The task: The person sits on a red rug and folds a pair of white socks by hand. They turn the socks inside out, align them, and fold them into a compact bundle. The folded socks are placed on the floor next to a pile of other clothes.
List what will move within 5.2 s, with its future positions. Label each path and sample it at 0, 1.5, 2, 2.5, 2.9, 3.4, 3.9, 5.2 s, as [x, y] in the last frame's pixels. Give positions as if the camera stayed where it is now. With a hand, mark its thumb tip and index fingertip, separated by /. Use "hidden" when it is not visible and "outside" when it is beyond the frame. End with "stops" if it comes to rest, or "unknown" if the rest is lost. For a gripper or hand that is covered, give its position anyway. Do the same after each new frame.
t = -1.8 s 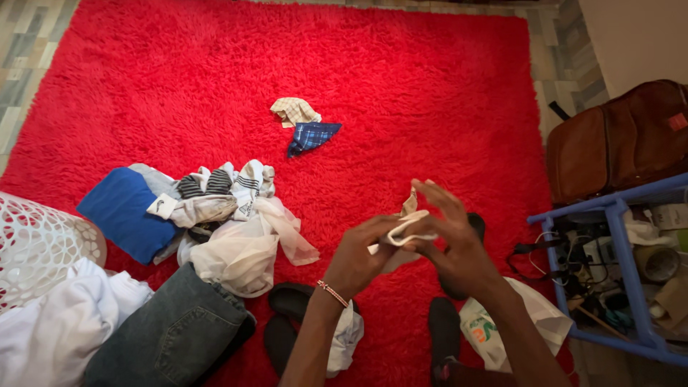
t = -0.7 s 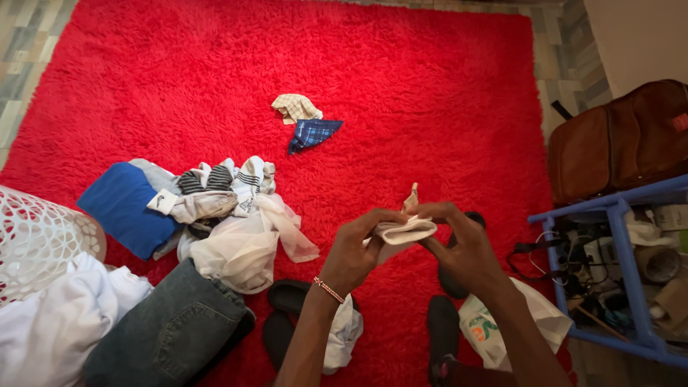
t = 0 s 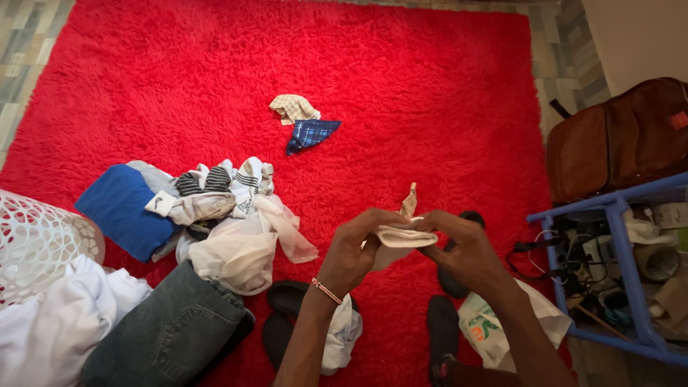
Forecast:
pair of white socks: [402, 240] [416, 246] [414, 253] [412, 249] [411, 246] [396, 246] [394, 241] [405, 246]
left hand: [379, 237]/[402, 221] [404, 258]/[407, 231] [382, 226]/[404, 211] [395, 234]/[408, 211] [394, 233]/[403, 214] [382, 236]/[396, 224] [381, 235]/[393, 229] [388, 251]/[395, 234]
right hand: [414, 247]/[411, 228] [433, 243]/[434, 236] [425, 238]/[418, 221] [428, 237]/[420, 234] [425, 238]/[416, 231] [418, 248]/[413, 231] [411, 246]/[409, 231] [415, 253]/[409, 232]

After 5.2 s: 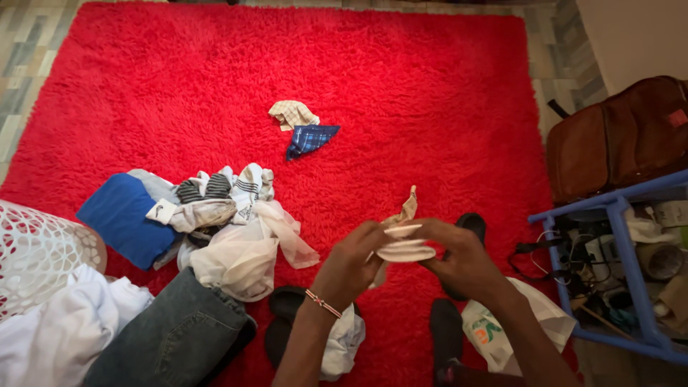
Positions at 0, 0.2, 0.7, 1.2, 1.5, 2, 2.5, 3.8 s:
pair of white socks: [402, 248] [405, 246] [407, 247] [405, 268] [410, 259] [407, 254] [403, 243] [405, 246]
left hand: [386, 253]/[392, 236] [383, 255]/[386, 241] [386, 249]/[376, 240] [398, 256]/[372, 251] [401, 252]/[380, 249] [381, 242]/[382, 237] [398, 236]/[387, 228] [395, 238]/[391, 229]
right hand: [412, 255]/[406, 234] [419, 252]/[419, 234] [421, 246]/[442, 243] [429, 248]/[440, 240] [431, 251]/[436, 249] [442, 231]/[444, 231] [425, 238]/[426, 232] [416, 241]/[428, 225]

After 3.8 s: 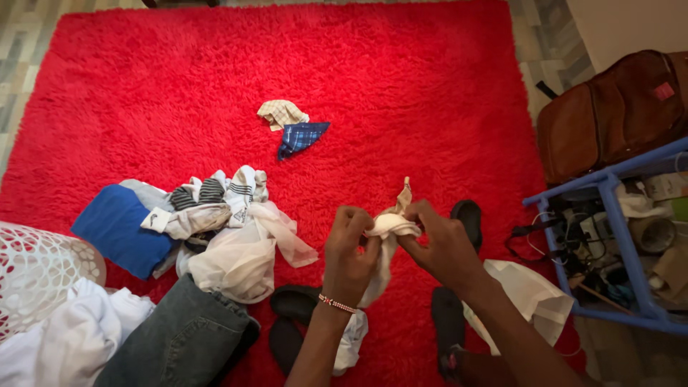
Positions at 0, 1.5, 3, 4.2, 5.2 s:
pair of white socks: [387, 239] [639, 306] outside outside outside
left hand: [377, 232]/[372, 224] [585, 321]/[649, 299] [411, 369]/[428, 366] outside outside
right hand: [397, 233]/[409, 216] outside/[669, 338] [458, 366]/[436, 358] outside outside

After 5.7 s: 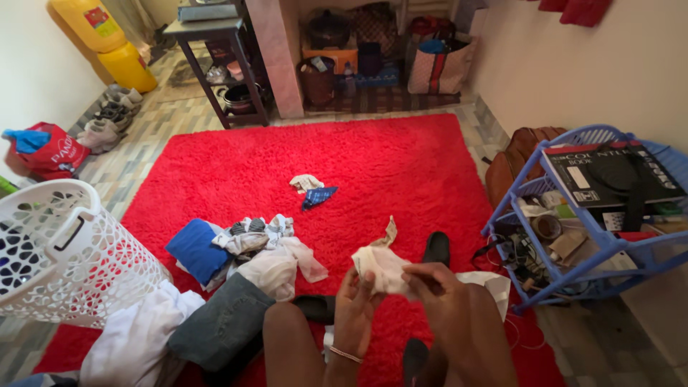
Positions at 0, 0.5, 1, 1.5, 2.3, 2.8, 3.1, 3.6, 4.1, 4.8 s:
pair of white socks: [383, 269] [373, 265] [378, 267] [377, 269] [371, 270] [379, 280] [383, 286] [375, 299] [383, 311] [385, 329]
left hand: [367, 274]/[371, 259] [374, 281]/[368, 264] [361, 285]/[369, 267] [362, 282]/[366, 265] [366, 283]/[370, 268] [365, 286]/[369, 272] [367, 290]/[375, 278] [367, 305]/[370, 290] [388, 314]/[378, 294] [351, 296]/[355, 290]
right hand: [403, 280]/[403, 269] [392, 286]/[397, 273] [392, 283]/[396, 277] [387, 286]/[389, 276] [391, 287]/[394, 276] [396, 286]/[396, 282] [391, 292]/[389, 290] [379, 305]/[387, 301] [393, 306]/[387, 285] [379, 311]/[378, 305]

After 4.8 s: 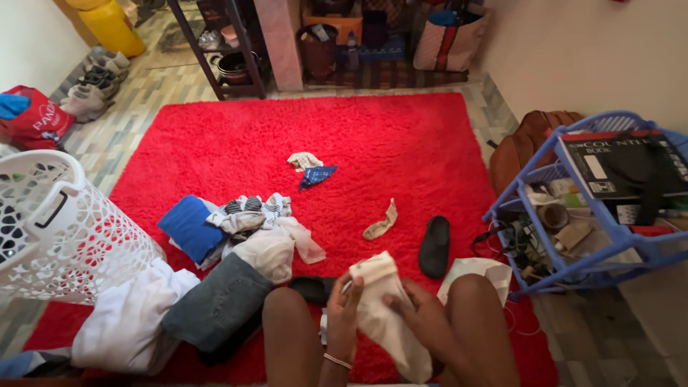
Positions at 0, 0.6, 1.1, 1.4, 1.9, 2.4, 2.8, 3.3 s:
pair of white socks: [387, 312] [378, 294] [308, 217] [276, 209] stops
beige sock: [384, 224] [384, 224] [384, 224] [384, 224] [384, 224] [395, 220] [359, 216] [342, 212]
left hand: [357, 281]/[361, 274] [346, 258]/[355, 252] [307, 211]/[298, 204] [326, 223]/[330, 226] [356, 249]/[357, 247] [348, 256]/[350, 247] [343, 226]/[346, 214] [329, 214]/[331, 206]
right hand: [386, 297]/[384, 290] [381, 295]/[378, 291] [381, 258]/[379, 246] [354, 257]/[350, 251] [381, 234]/[373, 218] [377, 237]/[382, 235] [368, 199]/[370, 203] [370, 210]/[369, 209]

